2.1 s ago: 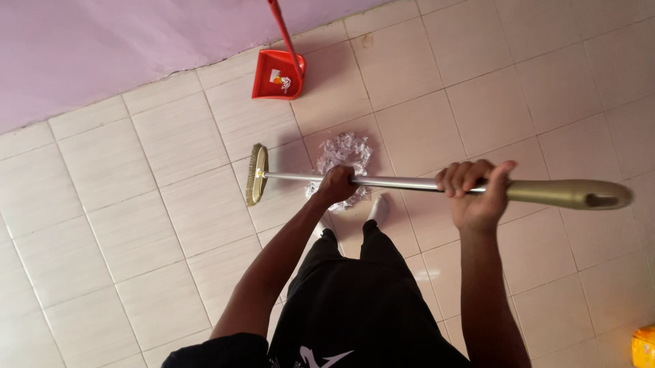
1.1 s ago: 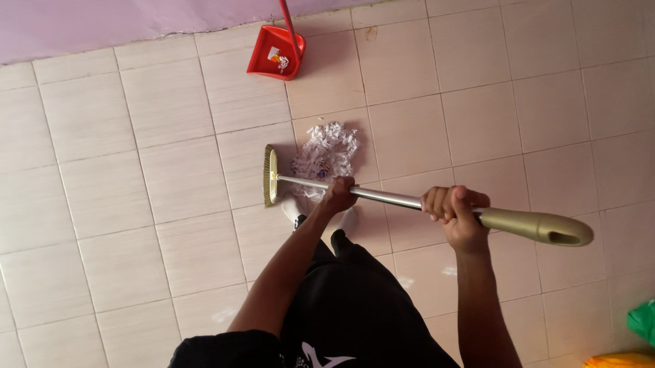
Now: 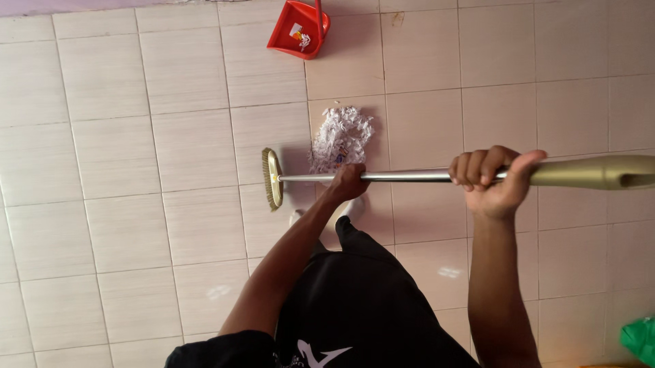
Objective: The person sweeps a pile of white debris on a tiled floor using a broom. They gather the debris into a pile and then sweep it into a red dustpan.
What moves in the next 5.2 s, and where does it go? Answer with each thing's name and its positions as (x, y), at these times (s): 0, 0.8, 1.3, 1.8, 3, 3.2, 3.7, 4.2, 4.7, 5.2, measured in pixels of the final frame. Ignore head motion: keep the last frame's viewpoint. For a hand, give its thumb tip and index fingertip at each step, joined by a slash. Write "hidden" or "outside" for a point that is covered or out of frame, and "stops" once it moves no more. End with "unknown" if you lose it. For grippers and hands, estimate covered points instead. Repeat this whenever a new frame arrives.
broom with gold head and metal shaft: (403, 177) (438, 174) (410, 150) (418, 149) (434, 155) (445, 157) (419, 166) (436, 158) (395, 160) (418, 173)
pile of white shredded paper: (341, 141) (347, 144) (337, 143) (340, 135) (346, 129) (347, 130) (347, 131) (351, 125) (350, 125) (363, 126)
left hand: (367, 176)/(361, 181) (408, 176)/(398, 173) (385, 166)/(382, 169) (399, 152)/(394, 159) (416, 142)/(405, 154) (421, 146)/(411, 156) (394, 155)/(387, 166) (408, 149)/(401, 155) (362, 160)/(354, 163) (402, 163)/(395, 167)
right hand: (547, 158)/(490, 185) (617, 181)/(545, 200) (498, 106)/(470, 126) (471, 104)/(480, 142) (501, 152)/(507, 172) (558, 148)/(543, 174) (520, 156)/(507, 181) (572, 161)/(537, 184) (475, 139)/(467, 166) (486, 183)/(484, 205)

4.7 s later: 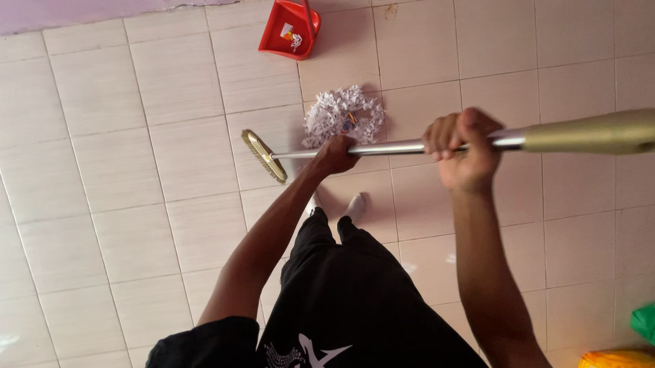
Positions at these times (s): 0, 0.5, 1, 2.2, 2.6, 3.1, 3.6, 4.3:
broom with gold head and metal shaft: (389, 148) (412, 160) (413, 156) (423, 158) (363, 166) (414, 190) (409, 175) (441, 179)
pile of white shredded paper: (344, 117) (356, 116) (361, 115) (361, 115) (361, 115) (352, 133) (341, 129) (354, 132)
left hand: (357, 152)/(349, 155) (397, 154)/(390, 157) (381, 156)/(373, 157) (388, 152)/(380, 150) (341, 160)/(338, 157) (389, 181)/(379, 182) (381, 157)/(376, 157) (417, 161)/(405, 158)
right hand: (465, 119)/(459, 148) (477, 160)/(476, 186) (542, 133)/(497, 168) (538, 163)/(508, 187) (407, 167)/(407, 190) (497, 199)/(482, 224) (485, 196)/(467, 220) (538, 199)/(506, 223)

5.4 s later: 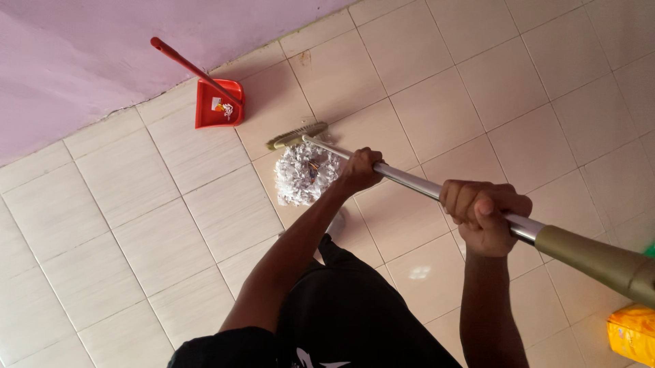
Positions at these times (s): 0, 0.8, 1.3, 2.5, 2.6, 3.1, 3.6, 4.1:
broom with gold head and metal shaft: (407, 180) (387, 200) (392, 191) (417, 216) (419, 215) (411, 195) (389, 200) (388, 213)
pile of white shredded paper: (308, 173) (303, 184) (300, 182) (307, 187) (307, 189) (299, 182) (299, 182) (304, 190)
left hand: (383, 165)/(379, 167) (372, 186)/(365, 190) (383, 174)/(374, 178) (404, 210)/(396, 207) (404, 210)/(397, 205) (398, 181)/(390, 179) (379, 184)/(369, 187) (376, 194)/(366, 197)
right hand: (482, 205)/(485, 227) (452, 223)/(450, 240) (429, 204)/(431, 231) (464, 220)/(463, 251) (469, 224)/(466, 239) (460, 226)/(457, 251) (419, 211)/(429, 241) (428, 232)/(431, 254)

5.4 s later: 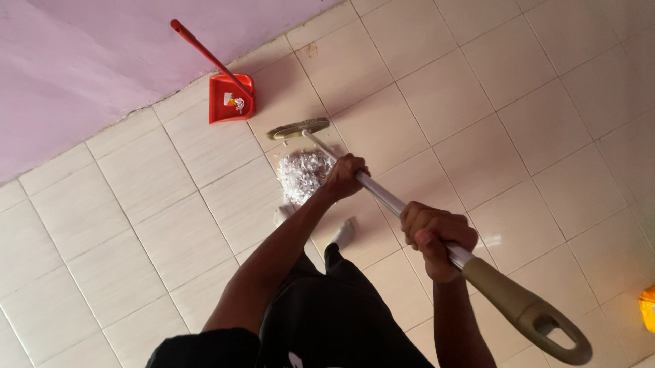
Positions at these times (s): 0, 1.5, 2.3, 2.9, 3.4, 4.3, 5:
broom with gold head and metal shaft: (382, 194) (358, 190) (403, 180) (386, 155) (440, 141) (425, 131) (420, 120)
pile of white shredded paper: (306, 176) (295, 177) (302, 175) (324, 164) (354, 160) (384, 143) (384, 143)
left hand: (368, 175)/(363, 176) (355, 187)/(352, 184) (378, 181)/(374, 175) (354, 166)/(349, 162) (403, 155)/(396, 158) (400, 155)/(395, 159) (401, 148)/(397, 151)
right hand: (421, 228)/(427, 247) (365, 184)/(361, 216) (489, 188)/(476, 205) (455, 123)/(462, 150) (537, 97)/(537, 124) (502, 50)/(495, 80) (470, 26)/(475, 64)

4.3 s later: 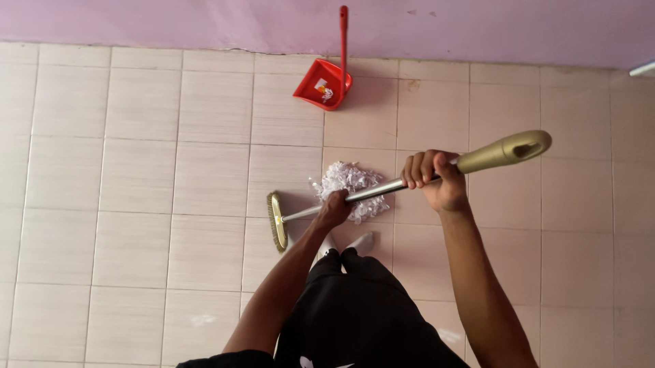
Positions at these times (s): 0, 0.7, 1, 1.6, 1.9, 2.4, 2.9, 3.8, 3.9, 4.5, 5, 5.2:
broom with gold head and metal shaft: (375, 191) (378, 180) (391, 174) (435, 162) (452, 156) (419, 160) (382, 191) (430, 157) (431, 151) (439, 156) (428, 172) (407, 198)
pile of white shredded paper: (350, 189) (350, 189) (350, 189) (350, 189) (358, 187) (350, 190) (350, 190) (346, 204) (349, 204) (354, 211) (343, 219) (343, 219)
left hand: (354, 201)/(349, 202) (360, 197)/(356, 197) (367, 188)/(365, 188) (398, 171)/(395, 174) (415, 168)/(409, 171) (390, 179)/(384, 183) (357, 200)/(354, 202) (397, 170)/(393, 172) (395, 165)/(391, 169) (403, 163)/(399, 167) (394, 187)/(390, 192) (382, 212)/(377, 216)
right hand: (443, 157)/(432, 180) (436, 123)/(429, 158) (446, 123)/(454, 152) (517, 114)/(519, 142) (572, 93)/(544, 130) (527, 80)/(497, 124) (437, 146)/(436, 174) (529, 93)/(511, 130) (533, 81)/(516, 125) (529, 109)/(520, 138) (519, 100)/(504, 140) (461, 134)/(459, 164)

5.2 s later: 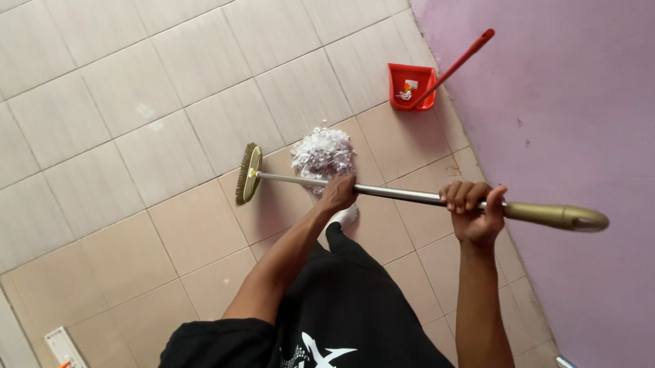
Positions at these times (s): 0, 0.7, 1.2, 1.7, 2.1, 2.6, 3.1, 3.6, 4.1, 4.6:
broom with gold head and metal shaft: (395, 194) (430, 199) (420, 201) (380, 200) (427, 204) (436, 205) (398, 191) (451, 205) (426, 200) (413, 195)
pile of white shredded paper: (324, 159) (333, 158) (339, 153) (339, 153) (346, 152) (335, 157) (335, 157) (350, 156) (356, 154) (356, 154)
left hand: (357, 189)/(351, 188) (395, 194)/(390, 191) (379, 199)/(372, 197) (350, 193)/(347, 192) (395, 197)/(388, 196) (396, 201)/(394, 196) (361, 190)/(362, 185) (408, 197)/(408, 192) (380, 193)/(381, 188) (373, 192)/(374, 187)
right hand: (508, 185)/(473, 206) (559, 200)/(513, 224) (564, 198)/(512, 222) (454, 191)/(440, 213) (533, 204)/(507, 229) (578, 212)/(528, 233) (500, 182)/(471, 206) (600, 225)/(540, 238) (565, 211)/(510, 228) (517, 191)/(487, 214)

